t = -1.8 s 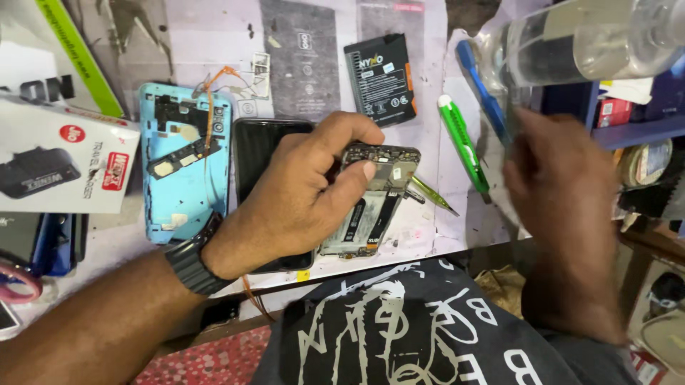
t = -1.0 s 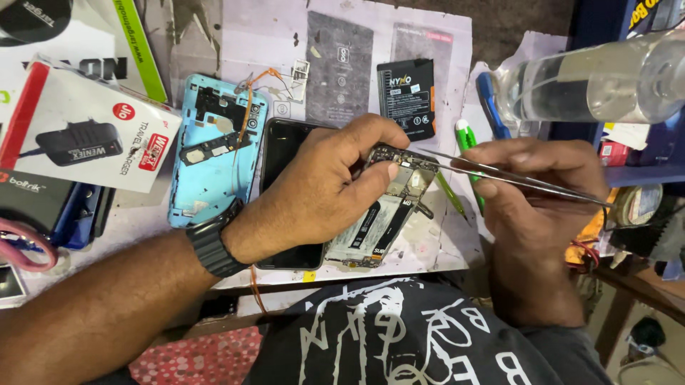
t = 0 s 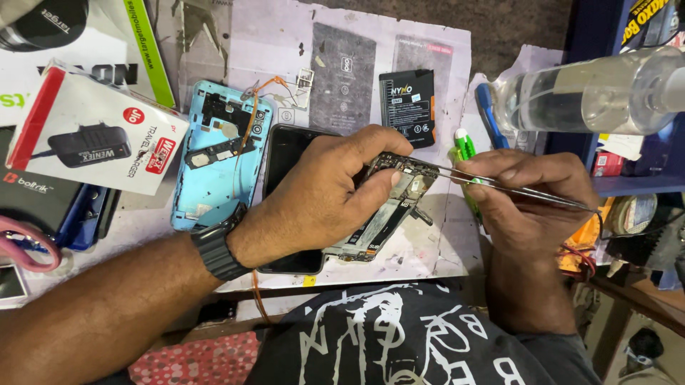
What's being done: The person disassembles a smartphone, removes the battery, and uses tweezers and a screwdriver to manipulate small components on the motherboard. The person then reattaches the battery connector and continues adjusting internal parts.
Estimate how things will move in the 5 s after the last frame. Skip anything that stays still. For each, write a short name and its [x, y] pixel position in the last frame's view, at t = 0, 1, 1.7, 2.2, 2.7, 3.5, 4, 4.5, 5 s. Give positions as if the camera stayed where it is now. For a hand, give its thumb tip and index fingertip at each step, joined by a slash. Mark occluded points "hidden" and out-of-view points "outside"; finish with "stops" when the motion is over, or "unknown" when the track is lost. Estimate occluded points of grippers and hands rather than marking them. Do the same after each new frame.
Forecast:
opened smartphone chassis with motherboard: [386, 209] [386, 207] [386, 210] [390, 210] [391, 209] [395, 209] [397, 211] stops
long metal tweezers: [510, 188] [509, 190] [500, 198] [505, 201] [508, 200] [502, 201] stops
left hand: [395, 178]/[406, 155] [397, 177]/[407, 155] [396, 183]/[407, 159] [399, 183]/[411, 158] [398, 182]/[406, 157] [399, 186]/[406, 159] [400, 192]/[409, 163] stops
right hand: [479, 183]/[513, 171] [480, 181]/[511, 173] [478, 188]/[509, 181] [479, 195]/[514, 187] [476, 193]/[512, 182] [478, 196]/[520, 187] [476, 197]/[514, 187] [479, 201]/[520, 190] [476, 201]/[515, 193]

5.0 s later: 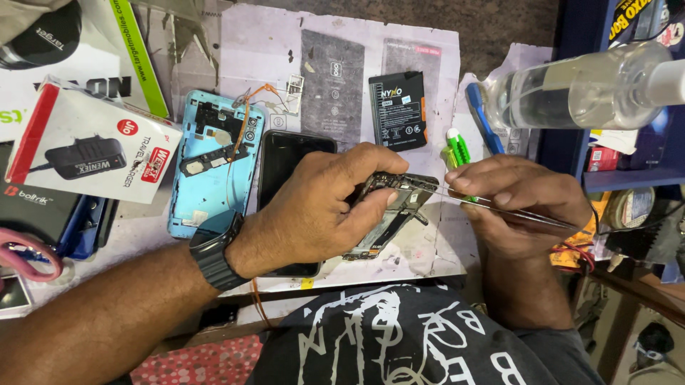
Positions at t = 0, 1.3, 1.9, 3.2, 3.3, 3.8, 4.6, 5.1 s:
opened smartphone chassis with motherboard: [392, 215] [413, 209] [433, 223] [426, 225] [428, 226] [427, 227] [424, 231] [420, 231]
long metal tweezers: [495, 205] [574, 219] [560, 257] [534, 224] [534, 226] [532, 235] [526, 230] [525, 234]
left hand: [393, 196]/[403, 169] [404, 215]/[416, 181] [418, 229]/[439, 207] [421, 223]/[428, 207] [421, 224]/[427, 207] [420, 223]/[429, 207] [417, 222]/[424, 205] [411, 218]/[422, 201]
right hand: [468, 201]/[504, 192] [554, 224]/[587, 195] [532, 245]/[588, 244] [511, 218]/[557, 211] [510, 219]/[558, 211] [512, 228]/[558, 222] [505, 220]/[547, 215] [504, 225]/[547, 219]

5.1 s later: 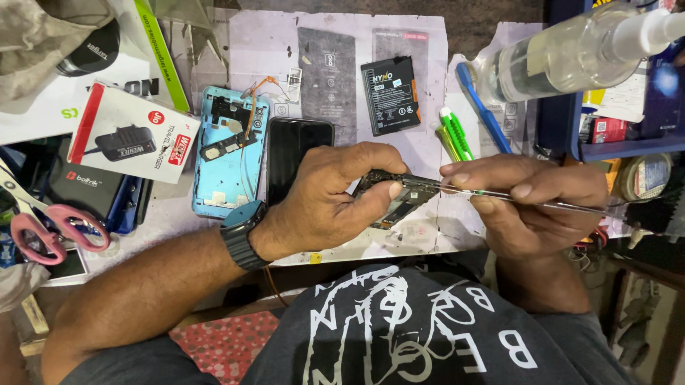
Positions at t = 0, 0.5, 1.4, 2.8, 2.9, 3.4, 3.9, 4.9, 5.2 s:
opened smartphone chassis with motherboard: [402, 199] [402, 198] [398, 195] [388, 189] [388, 190] [401, 190] [411, 192] [419, 196] [423, 198]
long metal tweezers: [505, 197] [506, 197] [504, 195] [498, 210] [499, 211] [498, 187] [485, 213] [580, 188] [558, 235]
left hand: [394, 188]/[401, 169] [394, 190]/[402, 169] [389, 187]/[397, 168] [381, 182]/[389, 156] [382, 182]/[390, 160] [393, 191]/[402, 162] [406, 203]/[415, 183] [412, 202]/[428, 190] [413, 208]/[426, 192]
right hand: [486, 191]/[524, 179] [488, 189]/[522, 179] [487, 191]/[528, 176] [467, 204]/[509, 196] [469, 204]/[506, 192] [466, 200]/[472, 172] [429, 204]/[448, 183] [621, 198]/[582, 179] [560, 249]/[537, 218]

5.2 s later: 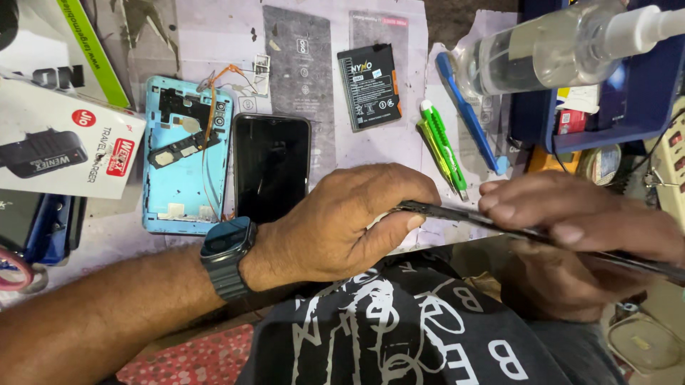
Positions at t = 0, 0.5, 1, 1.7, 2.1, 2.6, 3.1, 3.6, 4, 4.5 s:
opened smartphone chassis with motherboard: [428, 211] [425, 208] [423, 202] [419, 199] stops
long metal tweezers: [562, 242] [569, 254] [576, 256] [588, 197] [567, 216] [575, 229] [571, 218] [574, 219] [568, 216] [571, 224]
left hand: [418, 221]/[430, 204] [422, 219]/[432, 200] [421, 216]/[428, 188] [418, 210]/[425, 180] [417, 206]/[425, 176] [419, 209]/[426, 180] stops
right hand: [561, 254]/[543, 226] [529, 255]/[513, 215] [539, 261]/[526, 196] [543, 202]/[567, 171] [547, 222]/[563, 197] [560, 234]/[582, 206] [539, 223]/[563, 198] [541, 224]/[565, 202] [538, 218]/[562, 200] [547, 229]/[570, 201]

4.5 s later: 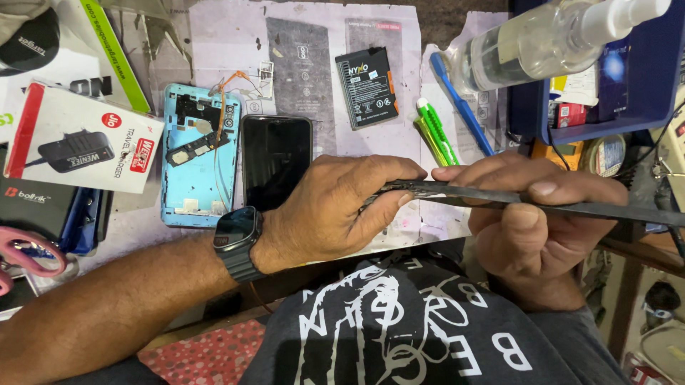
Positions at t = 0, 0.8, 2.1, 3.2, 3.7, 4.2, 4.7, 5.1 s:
opened smartphone chassis with motherboard: [405, 190] [403, 190] [403, 189] [415, 183] [418, 191] [415, 199] stops
long metal tweezers: [548, 204] [546, 199] [537, 199] [526, 198] [502, 200] [524, 228] [539, 230] [540, 227]
left hand: [411, 201]/[413, 174] [410, 202]/[414, 174] [411, 198]/[413, 175] [416, 194]/[421, 173] [409, 205]/[407, 181] [404, 215]/[405, 192] [406, 215]/[414, 190] [410, 211]/[416, 187]
right hand: [525, 209]/[547, 183] [523, 206]/[541, 186] [511, 198]/[530, 182] [525, 206]/[530, 182] [517, 207]/[534, 187] [519, 237]/[543, 204] [524, 236]/[547, 213] [522, 233]/[546, 211]

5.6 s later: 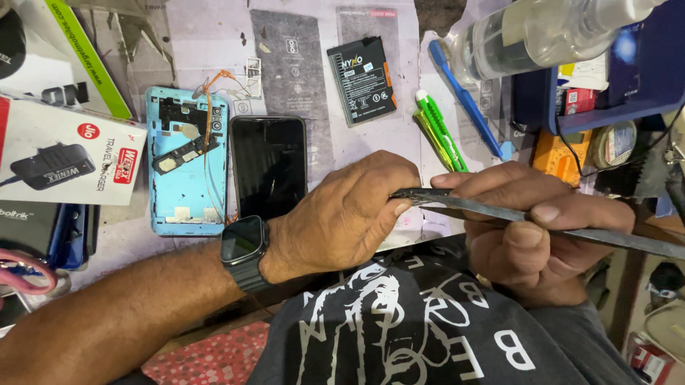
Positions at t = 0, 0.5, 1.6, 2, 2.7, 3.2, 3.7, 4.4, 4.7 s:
long metal tweezers: [548, 222] [549, 222] [548, 218] [549, 219] [548, 217] [547, 228] [535, 244] [522, 231] [513, 226]
left hand: [406, 206]/[414, 179] [407, 207]/[413, 181] [409, 205]/[414, 185] [411, 207]/[416, 182] [411, 206]/[414, 184] [413, 206]/[415, 186] [411, 200]/[409, 185] [397, 192]/[410, 173] [397, 187]/[408, 167]
right hand: [527, 224]/[552, 202] [529, 225]/[552, 201] [529, 224]/[548, 201] [531, 224]/[550, 200] [528, 221]/[551, 200] [527, 232]/[547, 209] [512, 252]/[540, 227] [498, 234]/[531, 215] [486, 228]/[520, 207]

